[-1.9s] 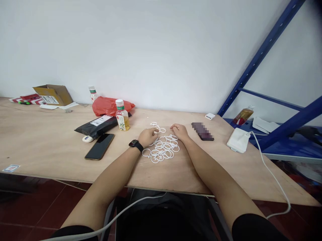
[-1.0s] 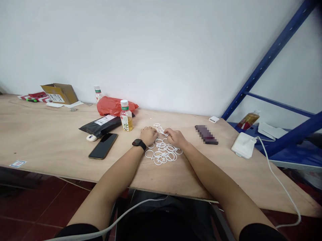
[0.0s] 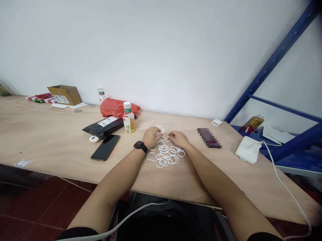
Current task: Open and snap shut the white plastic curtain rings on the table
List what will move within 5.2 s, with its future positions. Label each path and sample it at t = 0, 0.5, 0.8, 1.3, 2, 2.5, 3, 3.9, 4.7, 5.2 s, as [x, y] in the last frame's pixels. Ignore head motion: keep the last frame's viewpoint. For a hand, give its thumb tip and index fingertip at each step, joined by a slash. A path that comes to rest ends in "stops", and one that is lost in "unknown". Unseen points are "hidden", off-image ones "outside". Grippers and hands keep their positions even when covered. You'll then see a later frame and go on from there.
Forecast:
white curtain ring: [158, 127] [158, 127] [158, 127] [158, 127] [158, 127] [160, 130] [164, 131] [177, 134] [171, 135] [170, 134]
left hand: [162, 134]/[161, 133] [160, 133]/[163, 131] [159, 133]/[161, 132] [157, 133]/[160, 132] [159, 137]/[163, 136] [158, 134]/[159, 134] [161, 133]/[161, 126] [165, 135]/[166, 135] [169, 135]/[170, 135] [166, 132]/[165, 133]
right hand: [169, 138]/[168, 136] [173, 132]/[171, 131] [173, 133]/[171, 131] [177, 132]/[174, 134] [173, 130]/[169, 130] [160, 134]/[158, 131] [166, 135]/[164, 130] [174, 132]/[174, 127] [169, 136]/[169, 133] [171, 134]/[171, 131]

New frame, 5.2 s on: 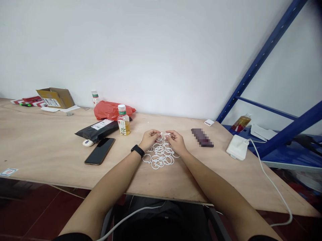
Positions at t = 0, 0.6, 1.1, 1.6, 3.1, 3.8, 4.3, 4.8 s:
pile of white curtain rings: [161, 154] [161, 154] [161, 154] [161, 154] [166, 150] [167, 149] [165, 143] [165, 144]
left hand: [161, 134]/[160, 134] [160, 136]/[160, 133] [158, 136]/[161, 135] [152, 133]/[157, 136] [167, 160]/[164, 142] [160, 163]/[156, 140] [164, 158]/[160, 135] unknown
right hand: [166, 136]/[165, 132] [166, 136]/[166, 133] [166, 137]/[165, 134] [165, 137]/[164, 135] [169, 158]/[167, 139] [173, 160]/[170, 138] [166, 147]/[165, 133] [171, 160]/[169, 138]

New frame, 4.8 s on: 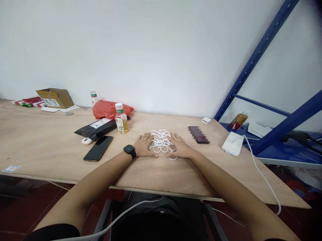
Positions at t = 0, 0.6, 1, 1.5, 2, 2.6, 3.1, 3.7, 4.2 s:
pile of white curtain rings: [161, 141] [160, 140] [161, 141] [160, 131] stops
white curtain ring: hidden hidden hidden [156, 145] [156, 145] [158, 143] [160, 143] stops
right hand: [167, 157]/[166, 136] [160, 147]/[161, 131] [161, 150]/[161, 132] [163, 139]/[164, 129] [163, 147]/[162, 145] [167, 139]/[166, 137] [165, 140]/[163, 139] [163, 141]/[161, 139] [162, 139]/[162, 139]

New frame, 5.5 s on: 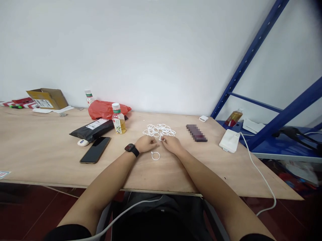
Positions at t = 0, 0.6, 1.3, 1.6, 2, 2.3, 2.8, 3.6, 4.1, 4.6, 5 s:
white curtain ring: [160, 139] [158, 136] [158, 138] [156, 147] hidden hidden hidden [148, 158] stops
white curtain ring: hidden hidden hidden hidden hidden hidden [166, 135] [160, 136] stops
left hand: [159, 144]/[153, 146] [158, 137]/[158, 135] [159, 138]/[160, 139] [156, 142]/[158, 142] [164, 158]/[164, 152] [161, 160]/[158, 155] [161, 148]/[159, 146] [160, 137]/[160, 135] [159, 136]/[161, 135] [160, 137]/[159, 139] [160, 136]/[160, 136]
right hand: [162, 140]/[161, 139] [160, 137]/[158, 136] [160, 138]/[158, 140] [167, 135]/[165, 134] [170, 135]/[167, 132] [167, 137]/[163, 133] [167, 137]/[164, 134] [162, 136]/[161, 137] stops

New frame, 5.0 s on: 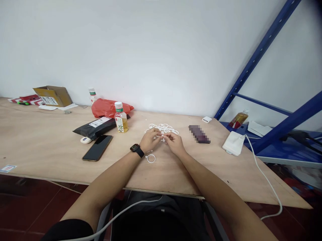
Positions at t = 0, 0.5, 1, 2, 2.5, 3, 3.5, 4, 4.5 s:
white curtain ring: [163, 139] [159, 149] hidden hidden [143, 150] [143, 150] hidden hidden hidden
white curtain ring: hidden [172, 138] [172, 137] [164, 140] [157, 150] stops
white curtain ring: hidden hidden hidden hidden [151, 137] [153, 136] [162, 138] stops
left hand: [162, 136]/[162, 136] [164, 155]/[162, 149] [163, 153]/[154, 153] [163, 137]/[162, 139] [151, 134]/[150, 133] [154, 137]/[153, 138] [162, 141]/[161, 142] [163, 138]/[162, 138] [163, 138]/[162, 138]
right hand: [163, 136]/[163, 136] [175, 135]/[174, 134] [175, 136]/[173, 137] [163, 137]/[162, 137] [159, 148]/[156, 147] [160, 146]/[157, 145] [163, 138]/[162, 136] stops

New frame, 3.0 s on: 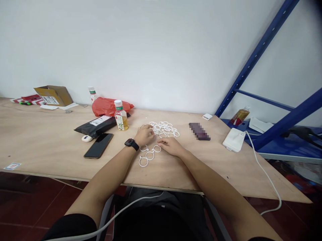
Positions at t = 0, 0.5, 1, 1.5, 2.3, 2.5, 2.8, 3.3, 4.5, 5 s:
white curtain ring: [153, 133] [162, 135] [162, 137] [162, 136] [158, 139] hidden hidden hidden hidden hidden
white curtain ring: hidden hidden hidden hidden hidden hidden [176, 133] [176, 135] [159, 139] hidden
left hand: [154, 135]/[153, 135] [162, 139]/[161, 139] [162, 136]/[162, 135] [163, 135]/[162, 135] [158, 136]/[158, 136] [157, 142]/[159, 142] [162, 149]/[161, 148] [162, 145]/[159, 145] [160, 137]/[160, 138] [162, 144]/[159, 144]
right hand: [160, 144]/[157, 143] [163, 136]/[162, 134] [163, 136]/[162, 136] [163, 135]/[162, 136] [170, 132]/[168, 131] [176, 132]/[174, 131] [176, 132]/[175, 129] [177, 134]/[176, 132] [169, 132]/[168, 132] [172, 136]/[171, 135]

